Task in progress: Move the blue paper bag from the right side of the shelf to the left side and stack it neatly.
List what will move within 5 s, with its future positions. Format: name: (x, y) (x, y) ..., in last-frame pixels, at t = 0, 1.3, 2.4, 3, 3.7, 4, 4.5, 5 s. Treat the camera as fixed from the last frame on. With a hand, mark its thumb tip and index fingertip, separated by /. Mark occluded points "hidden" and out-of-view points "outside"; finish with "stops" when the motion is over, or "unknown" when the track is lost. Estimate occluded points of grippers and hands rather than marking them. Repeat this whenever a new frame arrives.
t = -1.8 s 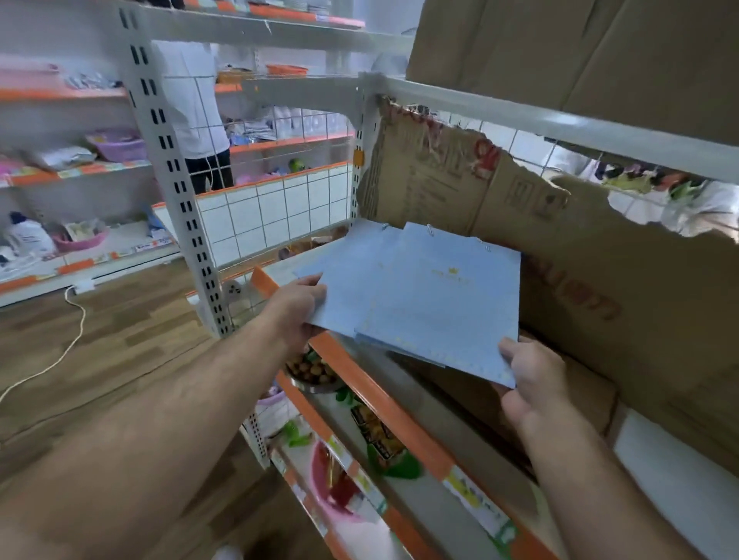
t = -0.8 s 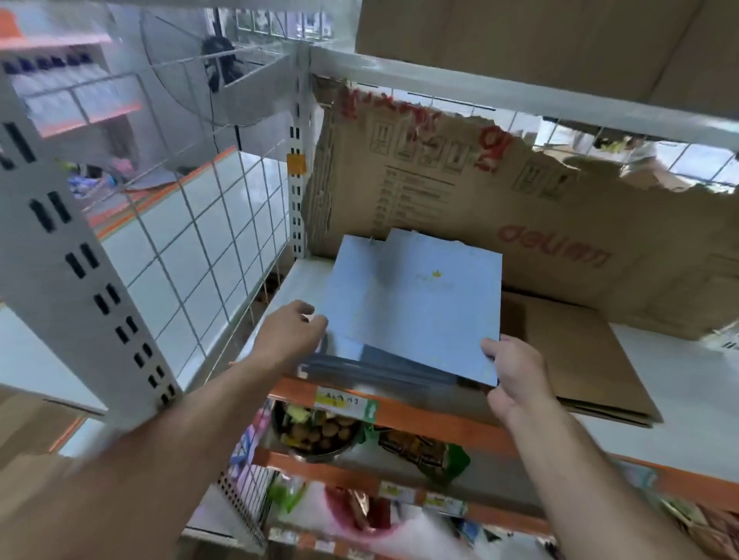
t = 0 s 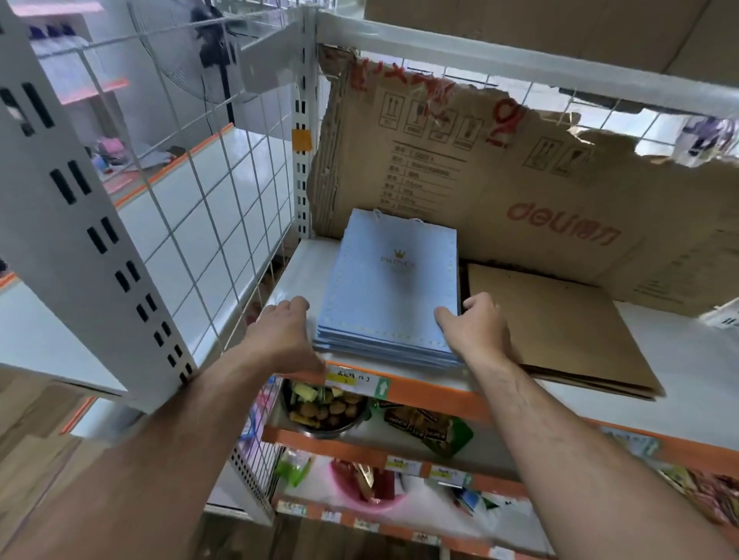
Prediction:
light blue paper bag: (393, 281) hidden hidden hidden hidden hidden hidden (360, 253)
left hand: (325, 373)/(305, 306) outside outside outside outside outside outside outside
right hand: (440, 308)/(463, 310) outside outside outside outside outside outside outside

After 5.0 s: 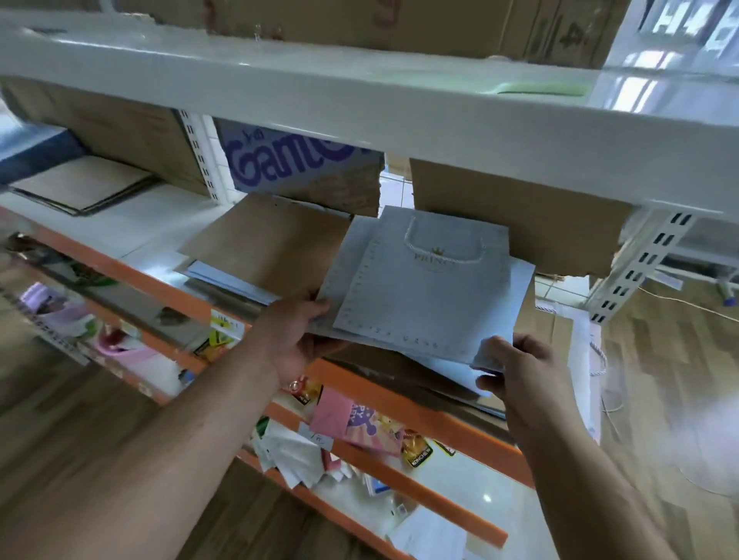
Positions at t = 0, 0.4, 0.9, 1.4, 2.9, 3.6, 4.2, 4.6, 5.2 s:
light blue paper bag: (427, 283) (303, 274) (67, 270) outside (7, 156) (25, 150) (7, 142) (12, 146) (18, 147)
light blue paper bag: (346, 271) (178, 274) outside outside outside outside outside hidden hidden
left hand: (331, 307)/(340, 297) (160, 320)/(169, 300) outside outside outside outside outside outside outside
right hand: (486, 344)/(483, 342) (344, 332)/(336, 312) (62, 317)/(69, 299) outside outside outside outside outside outside

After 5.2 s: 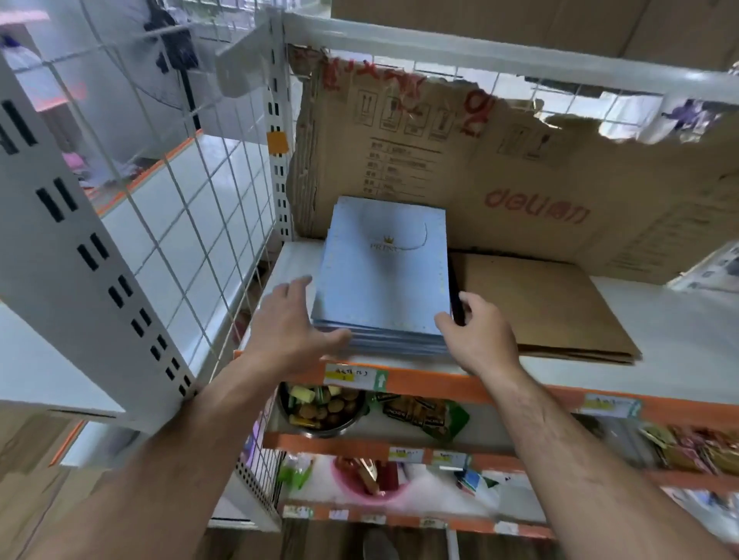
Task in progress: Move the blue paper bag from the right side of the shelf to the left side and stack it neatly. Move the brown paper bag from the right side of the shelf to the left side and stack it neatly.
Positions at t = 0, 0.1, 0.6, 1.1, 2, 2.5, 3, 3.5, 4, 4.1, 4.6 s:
left hand: (351, 332)/(308, 276) (367, 321)/(338, 271) outside/(557, 504) outside outside outside outside outside outside outside outside
right hand: (440, 310)/(458, 293) (454, 325)/(474, 303) outside outside outside outside outside outside outside outside outside

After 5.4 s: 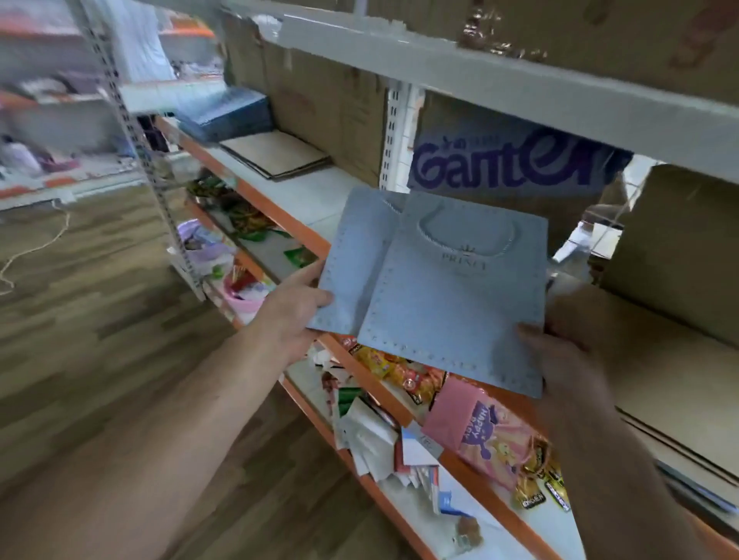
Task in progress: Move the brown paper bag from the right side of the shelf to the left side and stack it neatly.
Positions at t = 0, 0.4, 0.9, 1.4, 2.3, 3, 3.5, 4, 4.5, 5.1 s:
light blue paper bag: (460, 289) (294, 268) (195, 225) (183, 159) (210, 121) (243, 121) (236, 117) (234, 114) (238, 117) (242, 113)
light blue paper bag: (356, 260) (193, 255) (96, 223) (108, 155) (183, 109) (223, 112) (228, 114) (228, 114) hidden hidden
left hand: (330, 305)/(343, 263) (144, 291)/(147, 265) (50, 248)/(53, 225) (73, 165)/(80, 158) (145, 105)/(150, 102) (191, 98)/(193, 96) (185, 105)/(192, 109) (170, 128)/(185, 121) (170, 127)/(187, 121) (157, 115)/(171, 101)
right hand: (507, 330)/(503, 324) (316, 296)/(315, 290) (207, 233)/(203, 230) (191, 155)/(191, 152) (196, 113)/(197, 112) (229, 115)/(228, 113) (216, 109)/(215, 106) (209, 108)/(214, 109) (214, 110)/(222, 115) (162, 125)/(181, 126)

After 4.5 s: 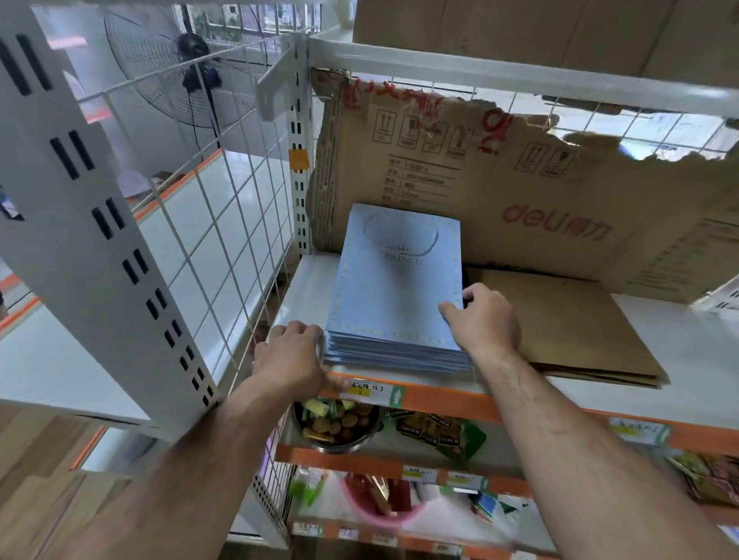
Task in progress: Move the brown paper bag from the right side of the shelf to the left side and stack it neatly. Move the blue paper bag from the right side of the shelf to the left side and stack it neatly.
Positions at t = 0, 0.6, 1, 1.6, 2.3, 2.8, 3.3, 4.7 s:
left hand: (356, 384)/(322, 335) (432, 405)/(416, 345) outside outside outside outside outside outside
right hand: (446, 301)/(460, 303) (498, 427)/(523, 399) outside outside outside outside outside outside

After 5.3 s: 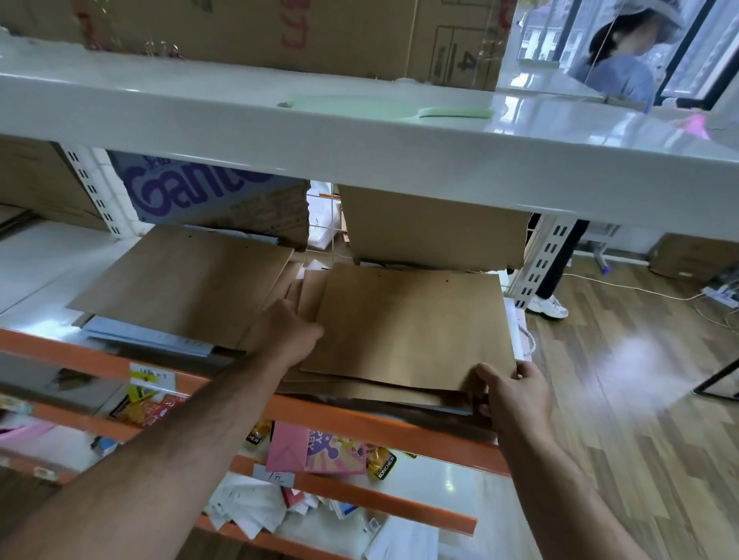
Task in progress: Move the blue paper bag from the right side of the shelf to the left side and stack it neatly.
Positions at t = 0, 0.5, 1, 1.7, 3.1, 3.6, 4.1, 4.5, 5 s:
brown paper bag: (410, 327) (425, 310) (384, 302) (72, 318) outside outside outside outside outside
brown paper bag: (312, 294) (329, 335) (252, 290) outside outside outside outside outside hidden
left hand: (323, 328)/(305, 310) (313, 314)/(314, 308) (256, 341)/(252, 307) outside outside outside outside outside outside
right hand: (475, 371)/(491, 377) (488, 359)/(497, 360) (453, 363)/(470, 356) (69, 365)/(86, 348) outside outside outside outside outside

